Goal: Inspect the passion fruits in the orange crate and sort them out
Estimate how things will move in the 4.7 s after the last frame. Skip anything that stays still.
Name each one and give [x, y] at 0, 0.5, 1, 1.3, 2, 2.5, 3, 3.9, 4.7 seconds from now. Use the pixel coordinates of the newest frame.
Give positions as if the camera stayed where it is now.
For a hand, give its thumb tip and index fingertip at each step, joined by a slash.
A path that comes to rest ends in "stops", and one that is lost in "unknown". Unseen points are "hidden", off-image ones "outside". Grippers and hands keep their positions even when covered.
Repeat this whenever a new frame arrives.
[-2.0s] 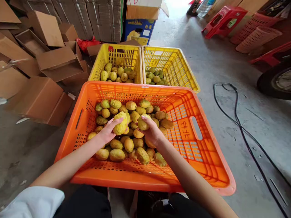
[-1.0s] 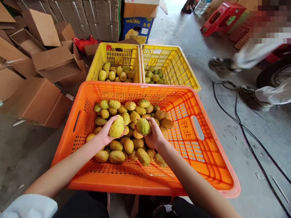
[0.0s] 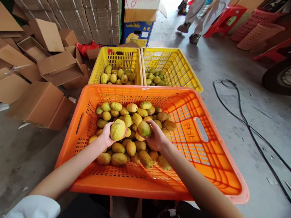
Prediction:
large bumpy yellow passion fruit: [118, 130] [120, 131] [121, 132] [121, 133] [122, 135] [122, 134] [122, 133] [120, 130] [120, 129]
left hand: [116, 122]/[124, 122] [123, 122]/[124, 122] [121, 121]/[124, 122] [122, 122]/[126, 126] [126, 124]/[128, 127] [121, 123]/[127, 124] [119, 121]/[127, 124] [118, 120]/[124, 122] [117, 119]/[124, 119]
right hand: [145, 120]/[143, 120] [144, 121]/[143, 122] [144, 121]/[139, 124] [141, 119]/[140, 123] [138, 125]/[139, 125] [141, 121]/[137, 125] [142, 118]/[140, 120] stops

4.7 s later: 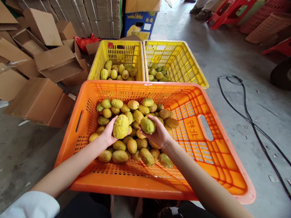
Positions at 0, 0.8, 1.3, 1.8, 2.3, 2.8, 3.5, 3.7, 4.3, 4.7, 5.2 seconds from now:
left hand: [118, 117]/[125, 117] [119, 115]/[126, 118] [119, 115]/[125, 120] [119, 115]/[129, 122] [117, 116]/[126, 118] [129, 121]/[131, 119] [119, 116]/[127, 115] [118, 113]/[127, 116] [119, 114]/[127, 114] [117, 112]/[127, 116] [122, 116]/[125, 115]

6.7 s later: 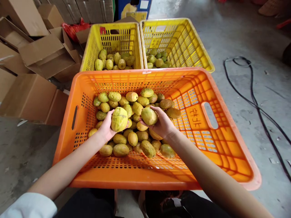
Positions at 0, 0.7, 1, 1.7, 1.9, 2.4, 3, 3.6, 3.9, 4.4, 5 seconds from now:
large bumpy yellow passion fruit: [119, 119] [120, 121] [123, 122] [121, 123] [121, 123] [123, 125] [121, 126] [119, 125] [120, 124] [117, 123] [117, 123]
smaller green passion fruit: [149, 116] [146, 121] [149, 118] [149, 118] [148, 120] [148, 120] [151, 121] [151, 119] [149, 120] [146, 121] [148, 122]
left hand: [114, 109]/[123, 110] [122, 111]/[125, 111] [120, 111]/[127, 111] [124, 113]/[127, 114] [122, 112]/[124, 112] [120, 115]/[126, 114] [126, 115]/[126, 117] [119, 113]/[124, 115] [119, 113]/[122, 114] [117, 111]/[122, 115] [119, 114]/[121, 117]
right hand: [148, 107]/[145, 107] [140, 110]/[140, 112] [146, 107]/[143, 110] [143, 108]/[145, 110] [143, 112]/[145, 112] [147, 110]/[142, 108] [145, 111]/[146, 111] [150, 108]/[150, 108] [146, 111]/[147, 111] [148, 114]/[145, 112] [142, 113]/[145, 111]

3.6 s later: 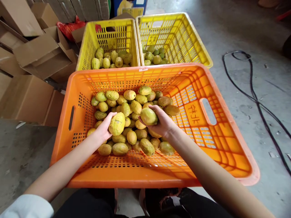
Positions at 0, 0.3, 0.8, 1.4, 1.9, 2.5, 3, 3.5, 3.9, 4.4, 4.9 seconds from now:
left hand: [117, 112]/[121, 114] [117, 112]/[120, 113] [114, 110]/[120, 114] [116, 113]/[118, 116] [114, 110]/[117, 112] [117, 110]/[120, 114] [120, 113]/[119, 113] [117, 113]/[117, 114] [113, 110]/[116, 113] [109, 112]/[113, 113] [108, 114]/[115, 114]
right hand: [147, 106]/[147, 106] [143, 109]/[144, 109] [146, 113]/[143, 110] [139, 111]/[142, 110] [150, 108]/[144, 110] [150, 110]/[148, 110] [139, 111]/[141, 111] [141, 111]/[143, 112] [146, 111]/[141, 111] [147, 105]/[147, 106] [146, 106]/[147, 106]

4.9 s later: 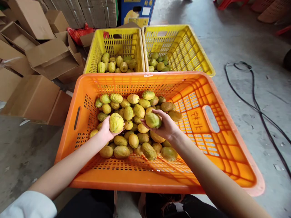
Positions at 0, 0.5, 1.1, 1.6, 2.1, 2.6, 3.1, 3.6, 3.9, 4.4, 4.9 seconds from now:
large bumpy yellow passion fruit: [116, 124] [117, 123] [122, 121] stops
smaller green passion fruit: [153, 120] [149, 124] [148, 120] [151, 119] [151, 119] [148, 118] [147, 119] [147, 121] [147, 120] [146, 121] [144, 122]
left hand: [112, 116]/[119, 116] [117, 112]/[119, 114] [119, 112]/[124, 111] [121, 112]/[122, 111] [117, 110]/[124, 110] [119, 109]/[122, 110] [117, 110]/[123, 109] [121, 111]/[122, 113] [119, 112]/[120, 111] [118, 113]/[123, 115] [121, 113]/[124, 114]
right hand: [150, 110]/[151, 110] [141, 115]/[143, 113] [146, 112]/[145, 111] [146, 110]/[148, 110] [151, 110]/[145, 111] [149, 111]/[142, 108] [143, 112]/[145, 111] [144, 111]/[143, 112] [144, 110]/[144, 112] [144, 111]/[142, 113] [142, 112]/[140, 113]

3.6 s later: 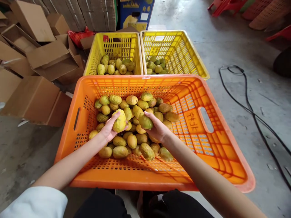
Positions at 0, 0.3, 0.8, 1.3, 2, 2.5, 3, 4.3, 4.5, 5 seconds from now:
left hand: [120, 112]/[122, 113] [118, 113]/[119, 112] [117, 114]/[122, 116] [120, 114]/[123, 115] [118, 113]/[123, 110] [118, 111]/[120, 111] [114, 110]/[121, 109] [114, 110]/[124, 109] [114, 110]/[124, 109] [118, 111]/[119, 111]
right hand: [142, 112]/[142, 113] [143, 112]/[142, 113] [142, 112]/[141, 114] [141, 113]/[139, 114] [147, 111]/[143, 113] [142, 112]/[141, 115] [142, 111]/[140, 114] [143, 110]/[138, 109] [143, 111]/[142, 111] [148, 110]/[144, 110]

